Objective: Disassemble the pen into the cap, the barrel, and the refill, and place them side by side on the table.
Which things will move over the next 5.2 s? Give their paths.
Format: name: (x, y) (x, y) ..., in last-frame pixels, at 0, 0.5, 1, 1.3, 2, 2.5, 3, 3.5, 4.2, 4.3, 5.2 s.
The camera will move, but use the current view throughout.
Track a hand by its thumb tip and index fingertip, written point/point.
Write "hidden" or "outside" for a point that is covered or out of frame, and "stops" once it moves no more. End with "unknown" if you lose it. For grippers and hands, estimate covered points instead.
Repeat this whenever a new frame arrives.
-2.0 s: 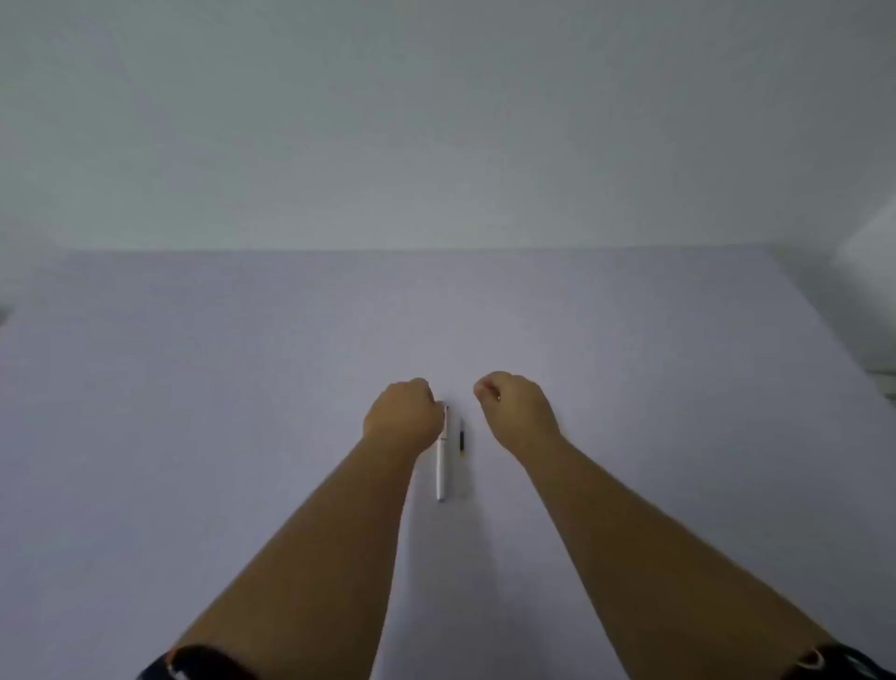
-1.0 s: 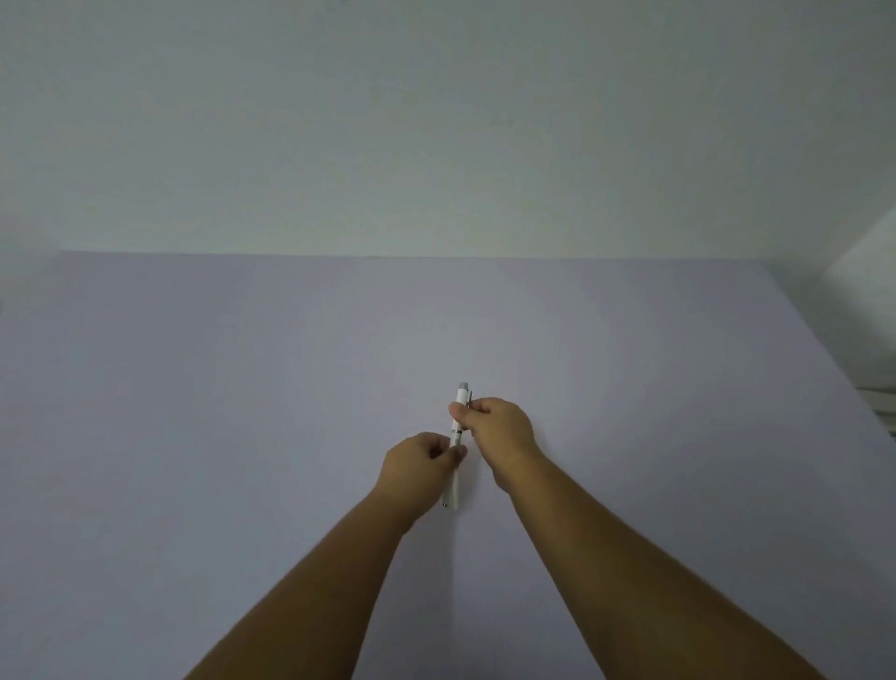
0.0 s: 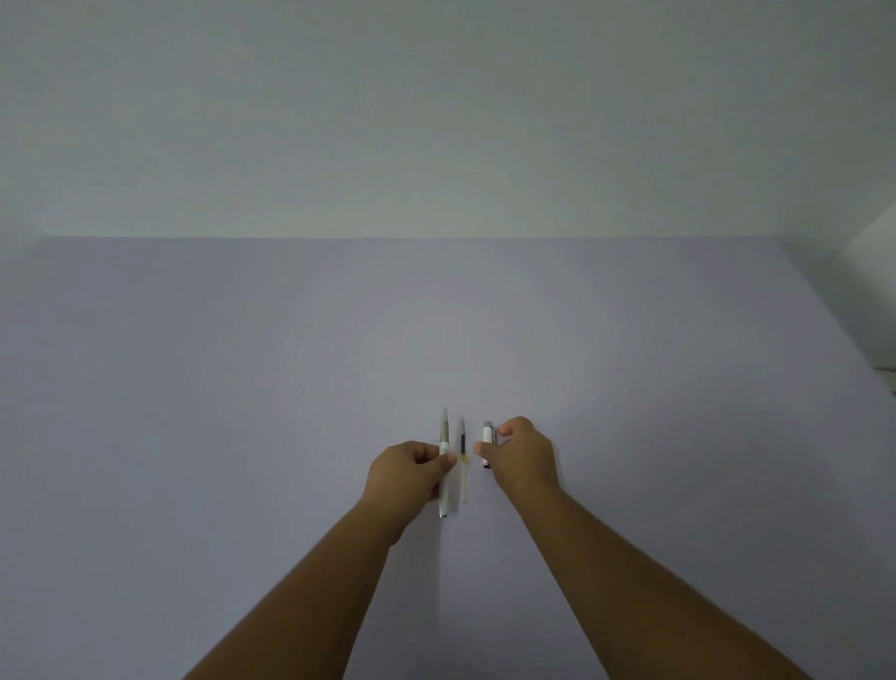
white pen barrel: (444, 480) (453, 473) (455, 472) (454, 470) (459, 462) (449, 444) (445, 431) (457, 422) (461, 417) (462, 417) (463, 426)
silver conical pen tip: (444, 426) (462, 420) (465, 408) (467, 402) (467, 394) (458, 375) (456, 359) (472, 351) (477, 347) (477, 348) (517, 392)
left hand: (449, 452)/(449, 465) (460, 444)/(451, 466) (459, 434)/(478, 448) (461, 428)/(478, 443) (464, 420)/(480, 433) (454, 404)/(470, 418) (452, 392)/(467, 406) (465, 382)/(478, 397) (470, 381)/(483, 396) (470, 381)/(483, 395) (471, 391)/(479, 405)
right hand: (479, 441)/(500, 434) (443, 412)/(462, 432) (449, 407)/(451, 415) (445, 398)/(452, 403) (453, 385)/(451, 387) (447, 366)/(448, 367) (447, 362)/(442, 355) (457, 353)/(457, 354) (469, 348)/(459, 338) (463, 342)/(463, 341) (511, 392)/(507, 398)

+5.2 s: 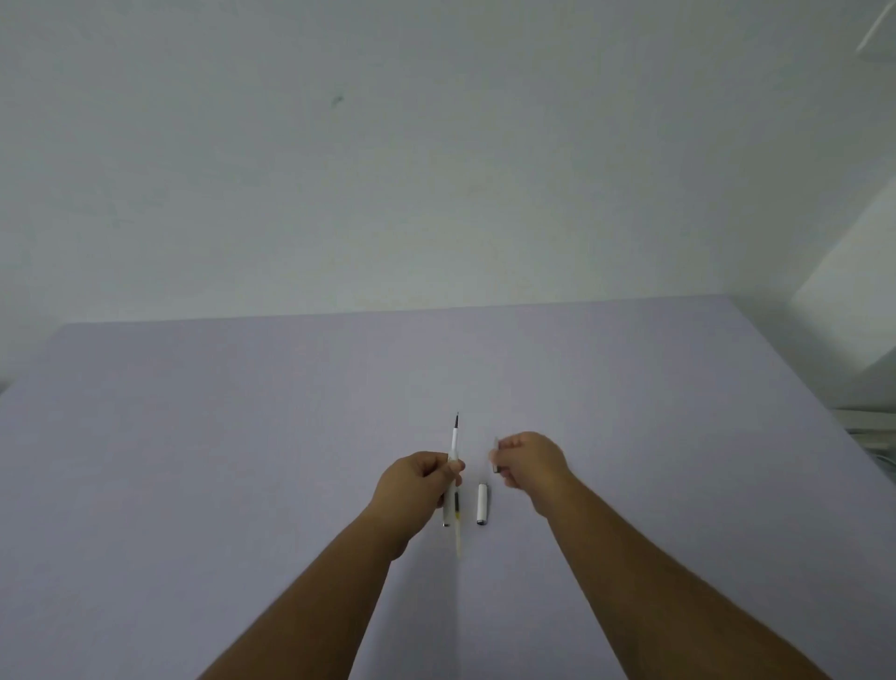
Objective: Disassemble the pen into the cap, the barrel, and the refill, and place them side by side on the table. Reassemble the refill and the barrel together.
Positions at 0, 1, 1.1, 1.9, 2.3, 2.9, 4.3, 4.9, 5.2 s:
white pen barrel: (449, 489) (441, 514) (439, 516) (425, 519) (430, 526) (434, 528) (432, 501) (457, 473) (460, 482)
silver conical pen tip: (497, 456) (494, 509) stops
white refill with black tip: (454, 449) (441, 475) (439, 477) (510, 503) (514, 516) (515, 520) hidden (513, 519) (513, 519)
clear refill with dark ink: (458, 515) (458, 515) (458, 515) (458, 515) (458, 515) (458, 515) (454, 448) (465, 451) (467, 459)
left hand: (455, 457)/(463, 469) (446, 486)/(449, 496) (444, 489)/(449, 497) (431, 496)/(422, 495) (436, 502)/(425, 503) (443, 501)/(427, 502) (431, 508)/(432, 502) (455, 474)/(454, 471) (459, 483)/(457, 479)
right hand: (492, 456)/(489, 462) (493, 503)/(499, 510) (495, 488)/(498, 496) (500, 480)/(507, 484) (504, 488)/(514, 493) (506, 488)/(516, 495) (457, 440)/(458, 443) (464, 436)/(463, 441) (472, 435)/(470, 442)

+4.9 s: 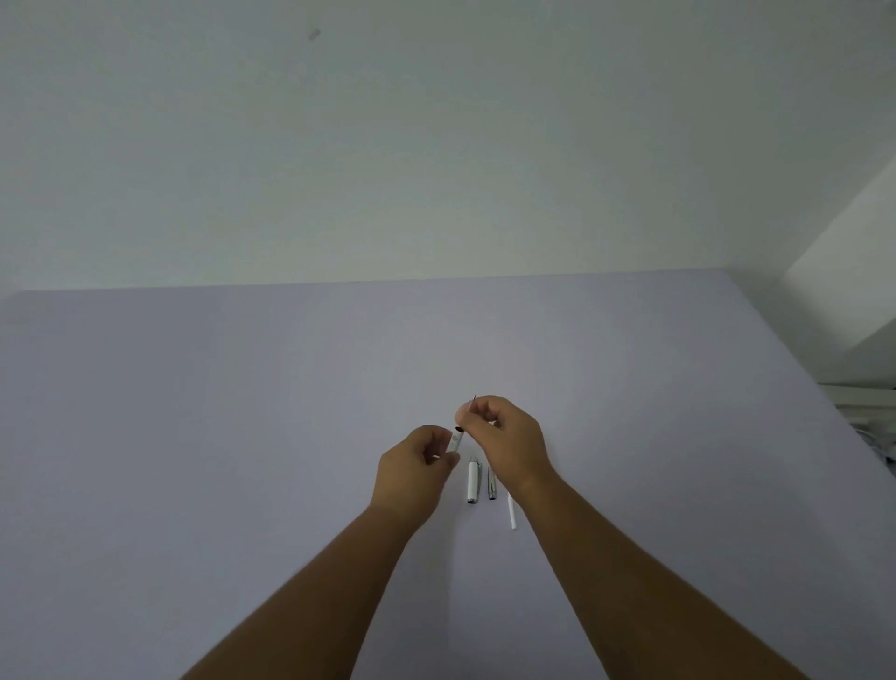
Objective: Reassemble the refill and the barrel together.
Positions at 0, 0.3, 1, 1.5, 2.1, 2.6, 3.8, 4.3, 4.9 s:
white pen barrel: (452, 447) (456, 457) (448, 470) (456, 460) (457, 453) (467, 446) (469, 445) (469, 446) (466, 452)
silver conical pen tip: (491, 484) (491, 484) (490, 438) (488, 396) (488, 397) (484, 412) (488, 412) (490, 413) (486, 421)
clear refill with dark ink: (462, 425) (465, 434) (454, 449) (463, 439) (468, 435) hidden hidden hidden hidden
left hand: (450, 448)/(449, 445) (454, 458)/(452, 453) (447, 475)/(445, 469) (455, 465)/(452, 459) (454, 461)/(453, 455) (466, 450)/(465, 442) (470, 450)/(466, 443) (467, 450)/(464, 443) (464, 454)/(459, 448)
right hand: (461, 409)/(460, 414) (469, 408)/(467, 415) (500, 466)/(502, 460) (484, 388)/(479, 400) (482, 386)/(478, 386) (468, 407)/(475, 413) (465, 403)/(485, 424) (467, 408)/(476, 422) (462, 412)/(480, 433)

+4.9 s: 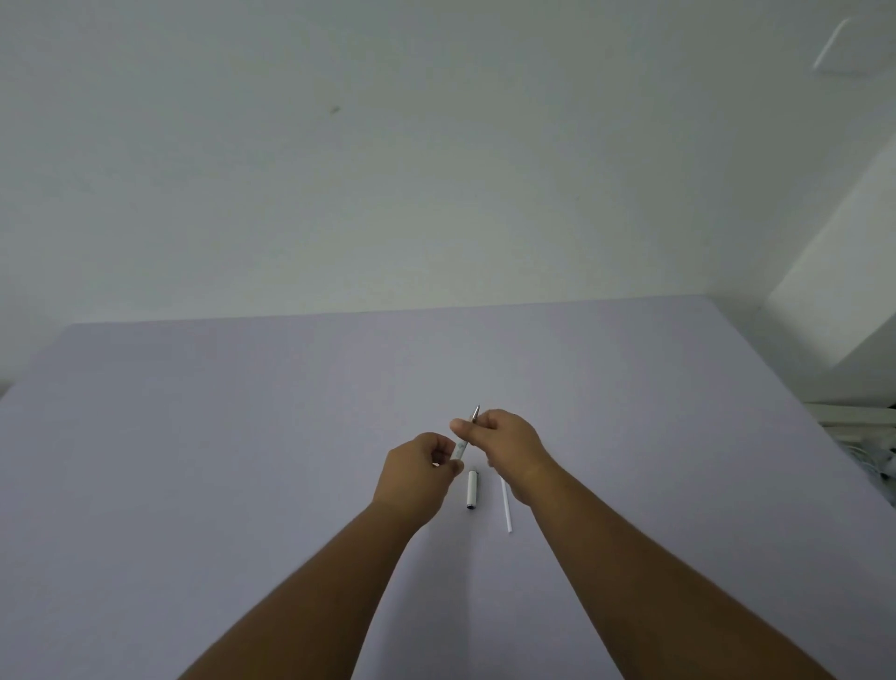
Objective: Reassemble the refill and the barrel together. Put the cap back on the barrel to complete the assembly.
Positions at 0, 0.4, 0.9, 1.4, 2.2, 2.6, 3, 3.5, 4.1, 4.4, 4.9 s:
white pen barrel: (458, 454) (455, 456) (457, 454) (458, 448) (434, 483) (422, 490) (436, 485) (444, 482) (444, 488) (443, 494) (456, 515)
white pen cap with clip: (472, 488) (472, 488) (472, 488) (472, 488) (470, 477) (459, 443) (468, 402) (460, 423) (456, 433) (448, 440) (454, 466)
silver conical pen tip: (472, 422) (468, 420) (471, 419) (472, 416) (438, 437) (430, 447) (450, 441) hidden hidden hidden hidden
white refill with black tip: (505, 499) (505, 499) (505, 499) (505, 499) (505, 499) (505, 499) (505, 499) (505, 499) (505, 499) (496, 483) (489, 490)
left hand: (456, 456)/(452, 451) (453, 458)/(450, 451) (456, 456)/(453, 451) (457, 451)/(453, 448) (442, 473)/(433, 472) (430, 483)/(424, 480) (444, 477)/(440, 472) (452, 470)/(447, 466) (450, 478)/(444, 475) (453, 482)/(443, 481) (465, 503)/(455, 501)
right hand: (453, 417)/(469, 435) (451, 421)/(458, 432) (454, 416)/(468, 435) (462, 412)/(459, 419) (471, 480)/(478, 467) (462, 449)/(451, 441) (468, 406)/(458, 394) (461, 428)/(452, 419) (463, 434)/(460, 434) (506, 469)/(502, 467) (496, 503)/(493, 490)

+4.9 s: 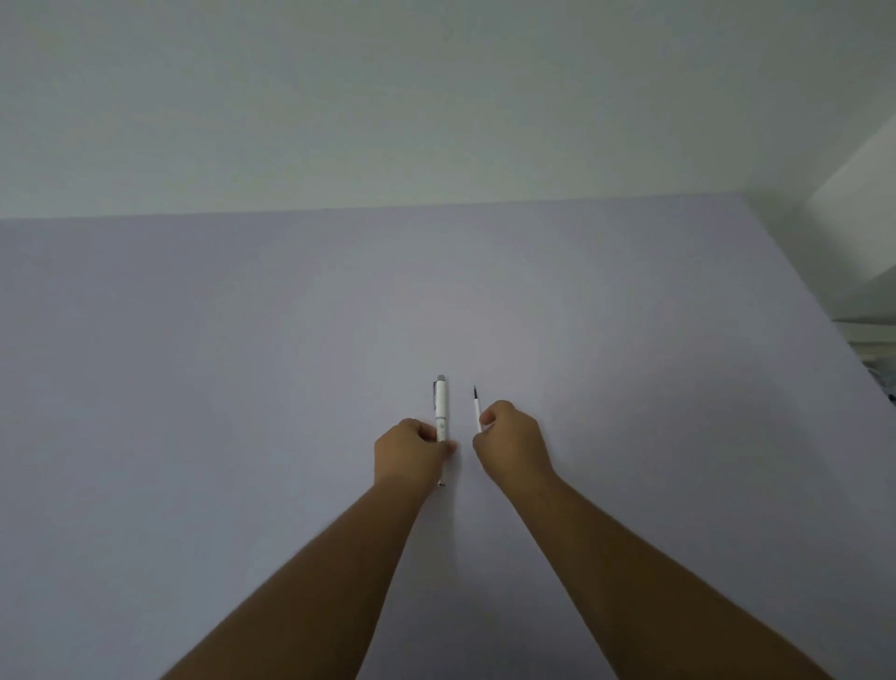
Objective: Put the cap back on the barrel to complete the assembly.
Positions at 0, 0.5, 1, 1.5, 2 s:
right hand: (486, 437)/(484, 422) (471, 441)/(471, 426) (468, 438)/(468, 425) stops

